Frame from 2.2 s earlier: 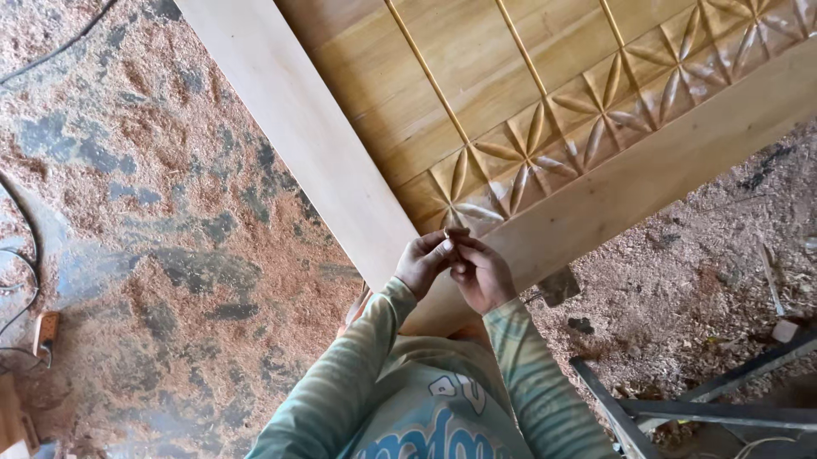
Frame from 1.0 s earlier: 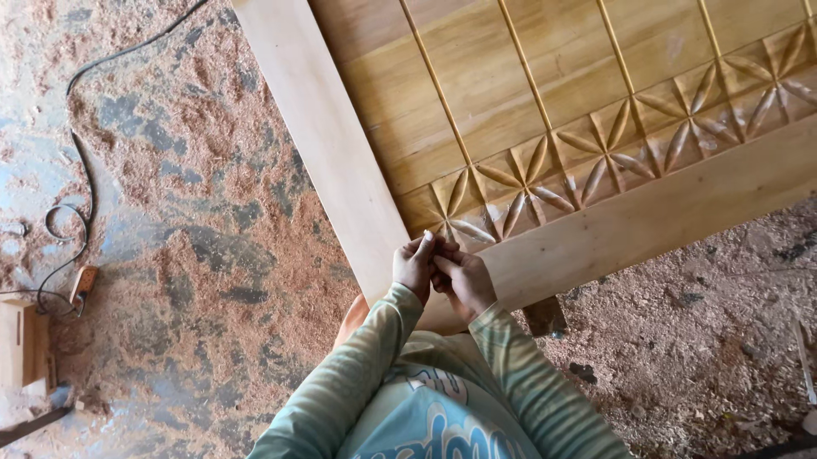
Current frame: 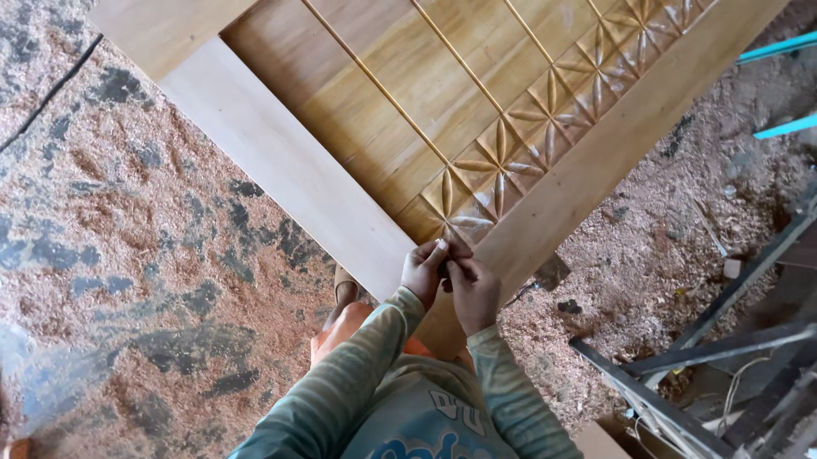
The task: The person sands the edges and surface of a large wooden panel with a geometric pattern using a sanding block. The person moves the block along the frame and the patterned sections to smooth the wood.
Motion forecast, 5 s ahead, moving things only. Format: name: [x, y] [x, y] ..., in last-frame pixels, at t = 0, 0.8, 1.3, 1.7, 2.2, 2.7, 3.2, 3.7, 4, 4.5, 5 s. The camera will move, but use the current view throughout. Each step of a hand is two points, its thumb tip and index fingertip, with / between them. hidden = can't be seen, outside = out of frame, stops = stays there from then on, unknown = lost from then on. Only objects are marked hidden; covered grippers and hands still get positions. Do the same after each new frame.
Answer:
small folded piece of brown sandpaper: [452, 238] [458, 203] [456, 208] [455, 188] [454, 207] [453, 182] [454, 198] [453, 174] [453, 182] [453, 185] [453, 193]
left hand: [444, 242]/[458, 253] [395, 172]/[379, 140] [393, 173]/[379, 140] [392, 174]/[379, 140] [393, 174]/[378, 138] stops
right hand: [450, 262]/[451, 262] [445, 223]/[459, 202] [449, 223]/[456, 206] [450, 209]/[454, 194] [449, 213]/[452, 201] [447, 202]/[451, 189] stops

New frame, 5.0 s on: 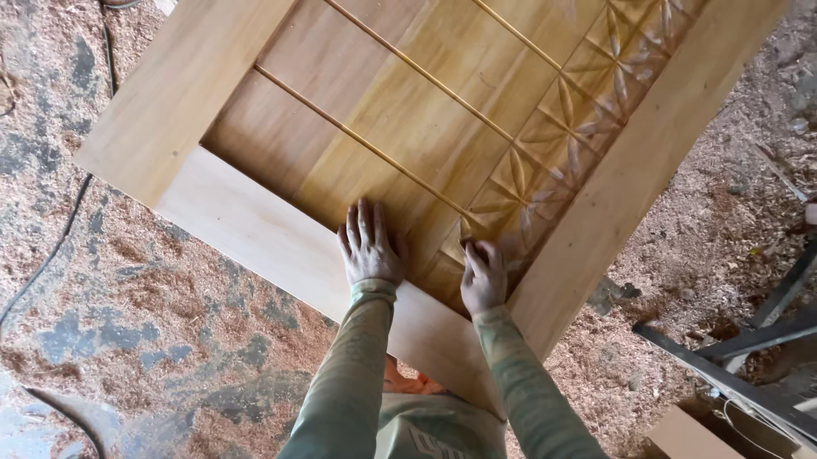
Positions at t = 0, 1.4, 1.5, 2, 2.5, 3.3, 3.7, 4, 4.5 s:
small folded piece of brown sandpaper: [467, 242] [470, 237] [466, 227] [468, 245] [465, 219] [465, 231] [461, 215] [462, 218] [471, 240]
right hand: [465, 250]/[465, 239] [468, 253]/[468, 240] [465, 248]/[467, 235] [467, 251]/[466, 239] [466, 241]/[464, 228] [465, 240]/[463, 227] [463, 237]/[462, 219] [465, 241]/[463, 224] [463, 252]/[470, 237]

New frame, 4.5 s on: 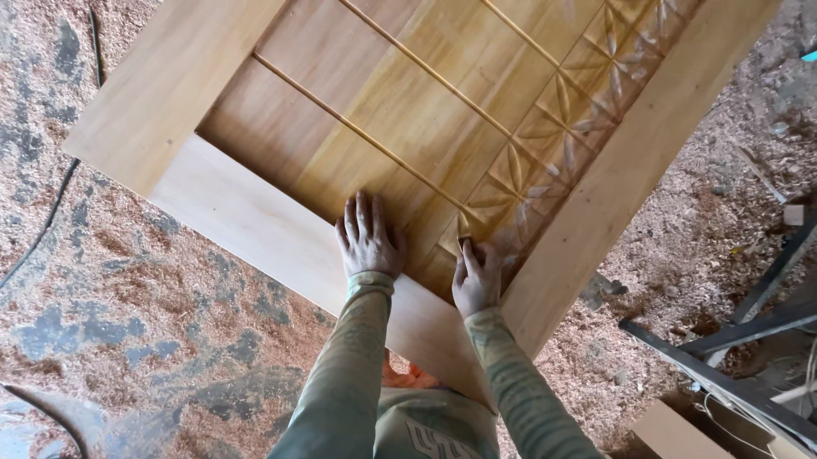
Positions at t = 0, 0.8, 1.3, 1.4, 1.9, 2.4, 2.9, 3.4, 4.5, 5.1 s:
small folded piece of brown sandpaper: [465, 241] [466, 237] [465, 238] [464, 229] [463, 216] [463, 219] [466, 234] [470, 230] [480, 263] [478, 272]
left hand: [397, 228]/[374, 194] [397, 227]/[374, 193] [397, 227]/[375, 194] [397, 227]/[375, 193] [397, 226]/[375, 192] [396, 225]/[375, 193] [395, 223]/[374, 191] [397, 223]/[376, 190] [401, 229]/[380, 199] [405, 254]/[375, 238]
right hand: [457, 253]/[464, 238] [463, 242]/[465, 235] [458, 239]/[462, 234] [458, 234]/[461, 229] [459, 227]/[461, 222] [458, 227]/[460, 222] [463, 240]/[464, 237] [465, 239]/[467, 236] [485, 264]/[479, 261] [486, 279]/[475, 262]

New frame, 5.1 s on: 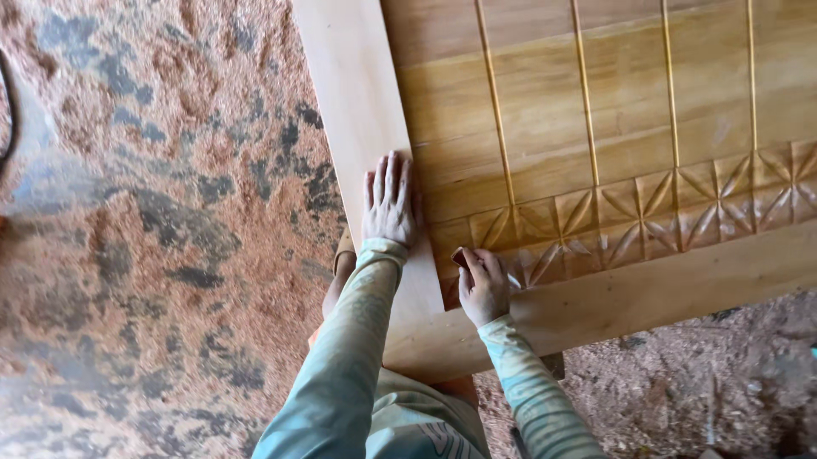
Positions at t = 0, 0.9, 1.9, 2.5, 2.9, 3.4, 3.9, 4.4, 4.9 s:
small folded piece of brown sandpaper: [460, 258] [449, 242] [464, 250] [445, 236] [449, 239] [455, 242] [449, 240] [458, 241] [459, 237]
right hand: [460, 268]/[465, 248] [453, 250]/[455, 234] [464, 259]/[472, 250] [450, 243]/[455, 236] [453, 248]/[459, 240] [456, 250]/[459, 240] [454, 249]/[458, 239] [458, 246]/[464, 240] [463, 248]/[471, 241]

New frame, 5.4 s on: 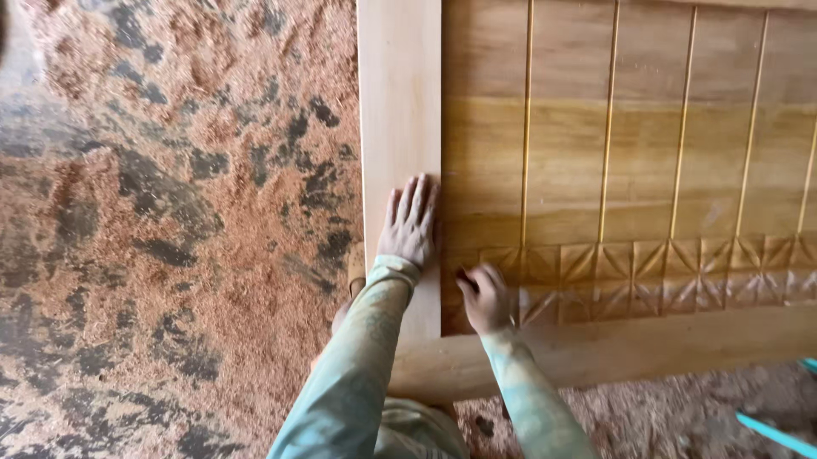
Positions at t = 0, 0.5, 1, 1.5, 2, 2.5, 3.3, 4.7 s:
small folded piece of brown sandpaper: [462, 275] [463, 277] [480, 268] [450, 309] [452, 313] [447, 331] [456, 322] [430, 330]
left hand: [435, 218]/[432, 182] [434, 222]/[434, 185] [390, 267]/[358, 240] [382, 316]/[342, 299] [390, 321]/[349, 309] [406, 326]/[363, 317] [406, 321]/[364, 311] [393, 338]/[354, 338]
right hand: [457, 277]/[466, 273] [465, 284]/[473, 278] [474, 280]/[481, 269] [455, 316]/[457, 302] [460, 313]/[453, 305] [459, 331]/[451, 325] [459, 327]/[448, 322] [447, 326]/[429, 321]

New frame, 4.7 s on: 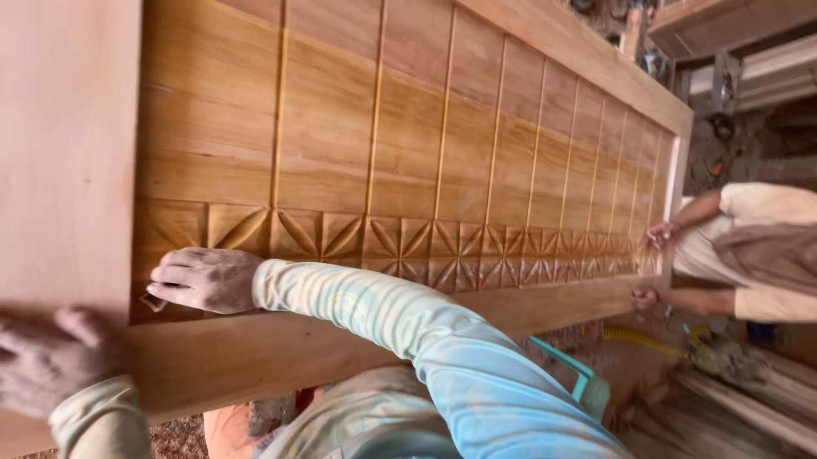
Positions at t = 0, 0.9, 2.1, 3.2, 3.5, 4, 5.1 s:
small folded piece of brown sandpaper: [154, 301] [196, 274] [197, 282] [198, 279] [206, 277] [182, 295] [191, 293]
left hand: [79, 308]/outside [134, 265]/[52, 245] [131, 274]/[60, 250] [135, 273]/[65, 249] [134, 274]/[62, 252] [131, 274]/[60, 251] [137, 277]/[66, 252]
right hand: [185, 297]/[156, 288] [227, 274]/[194, 267] [228, 280]/[193, 274] [231, 278]/[199, 271] [231, 277]/[201, 271] [217, 286]/[184, 282] [222, 294]/[192, 291]

